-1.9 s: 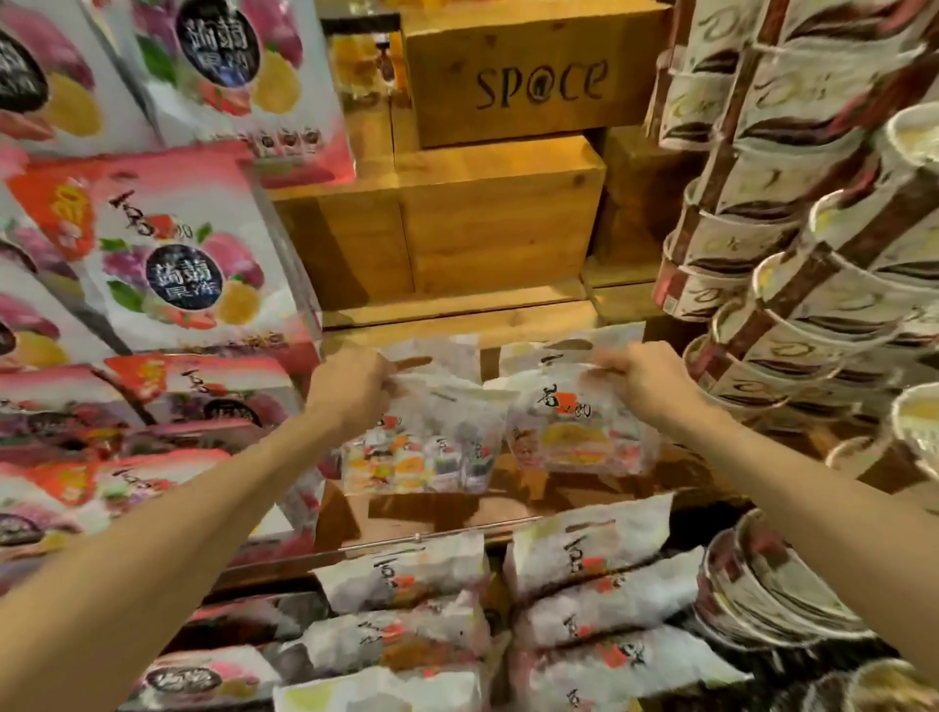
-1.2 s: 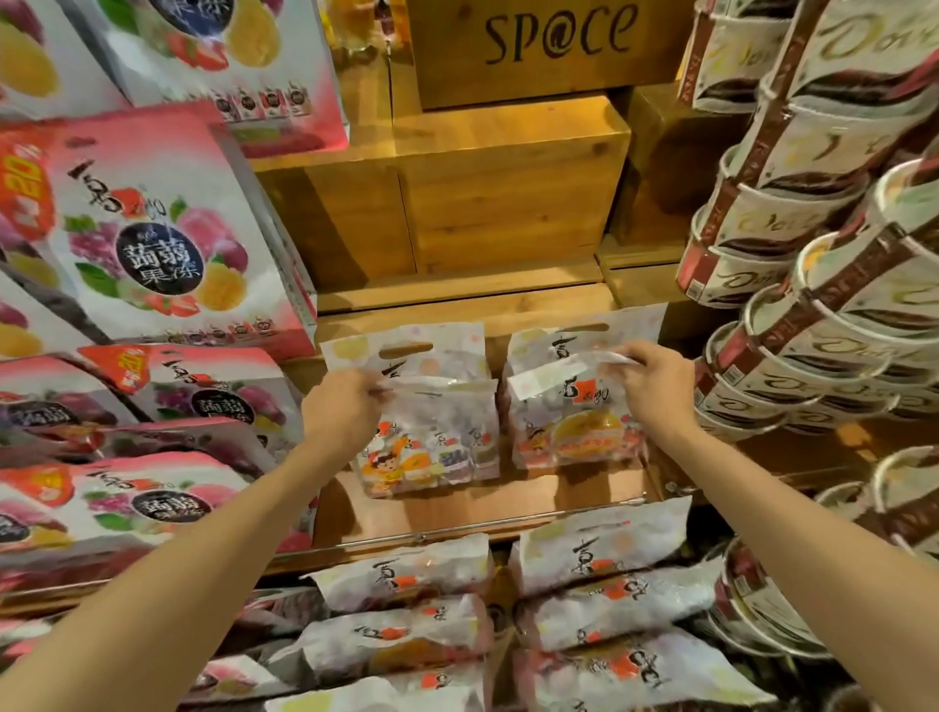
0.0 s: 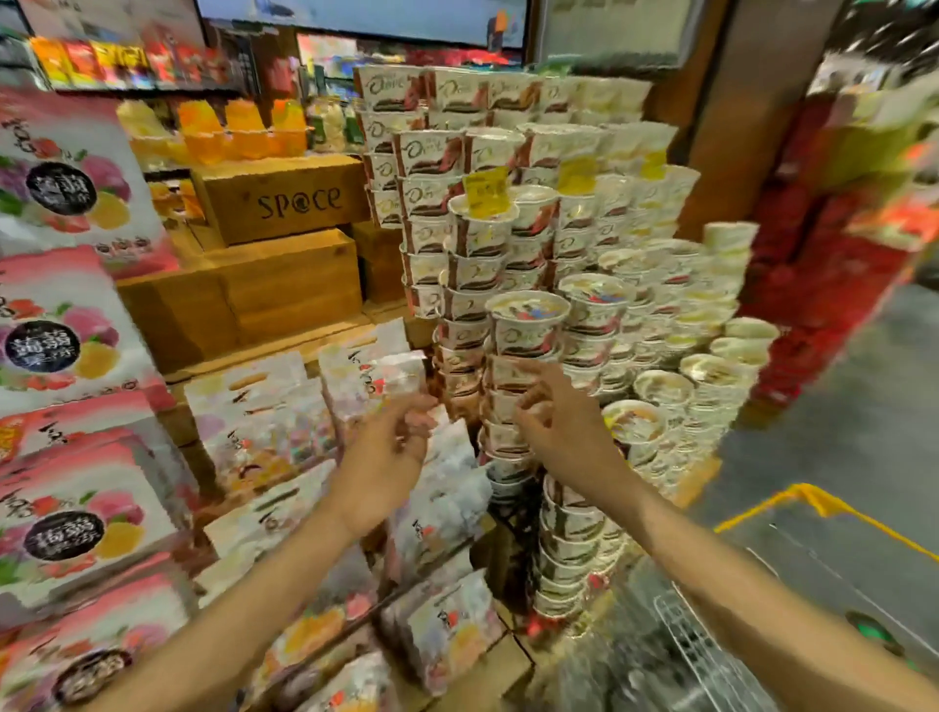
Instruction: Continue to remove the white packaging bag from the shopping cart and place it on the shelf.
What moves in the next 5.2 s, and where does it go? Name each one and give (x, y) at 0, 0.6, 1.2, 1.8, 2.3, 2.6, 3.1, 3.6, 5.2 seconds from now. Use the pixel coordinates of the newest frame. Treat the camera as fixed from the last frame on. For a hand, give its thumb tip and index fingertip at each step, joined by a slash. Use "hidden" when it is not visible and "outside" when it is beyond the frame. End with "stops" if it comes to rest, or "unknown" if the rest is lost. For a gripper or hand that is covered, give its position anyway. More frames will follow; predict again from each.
white jelly bag with cartoon child: hidden outside outside outside outside outside outside outside (191, 277)
white jelly bag with orange picture: hidden outside outside outside outside outside outside outside (314, 265)
left hand: (421, 422)/(442, 402) outside outside outside outside outside outside outside (136, 203)/(120, 226)
right hand: (512, 404)/(512, 364) outside outside outside outside outside outside outside (344, 216)/(323, 209)

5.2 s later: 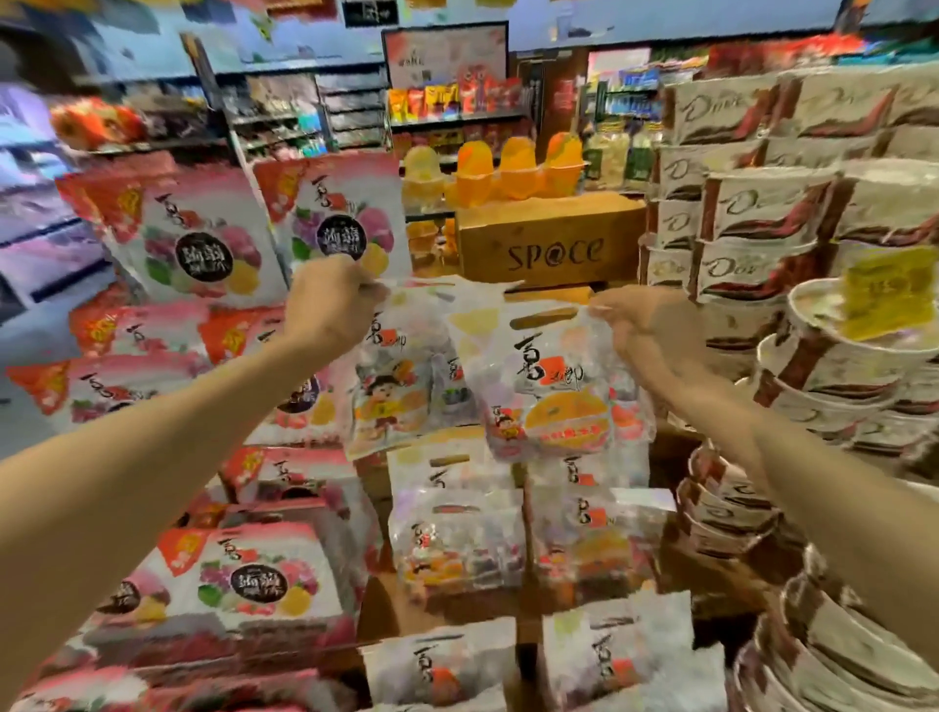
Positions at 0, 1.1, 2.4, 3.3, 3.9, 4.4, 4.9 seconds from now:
white jelly bag with cartoon child: (411, 370) (442, 373) (429, 457) stops
white jelly bag with orange picture: (555, 379) (550, 358) (556, 329) stops
left hand: (376, 283)/(357, 307) (393, 333)/(405, 343) outside unknown
right hand: (614, 313)/(587, 300) (591, 312)/(589, 311) unknown

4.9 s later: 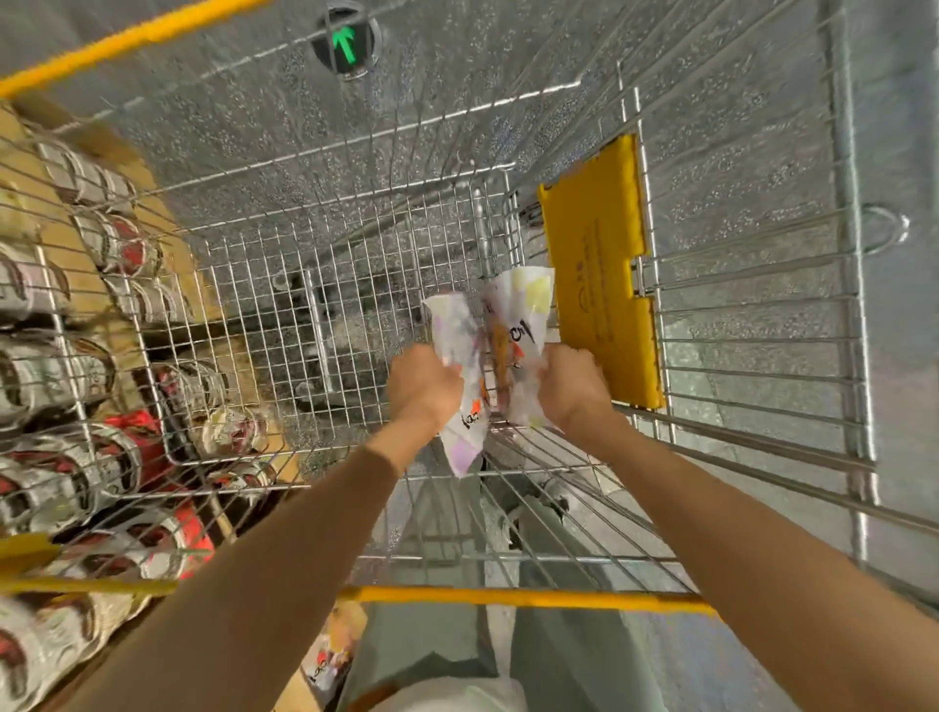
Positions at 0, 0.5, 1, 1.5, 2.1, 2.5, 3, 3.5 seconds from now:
white jelly bag with cartoon child: (459, 379) (365, 460) hidden hidden hidden hidden hidden hidden
white jelly bag with orange picture: (521, 344) (511, 345) hidden hidden hidden hidden hidden outside
left hand: (458, 364)/(448, 379) (337, 418)/(309, 496) unknown
right hand: (556, 376)/(545, 371) (599, 388)/(581, 392) unknown

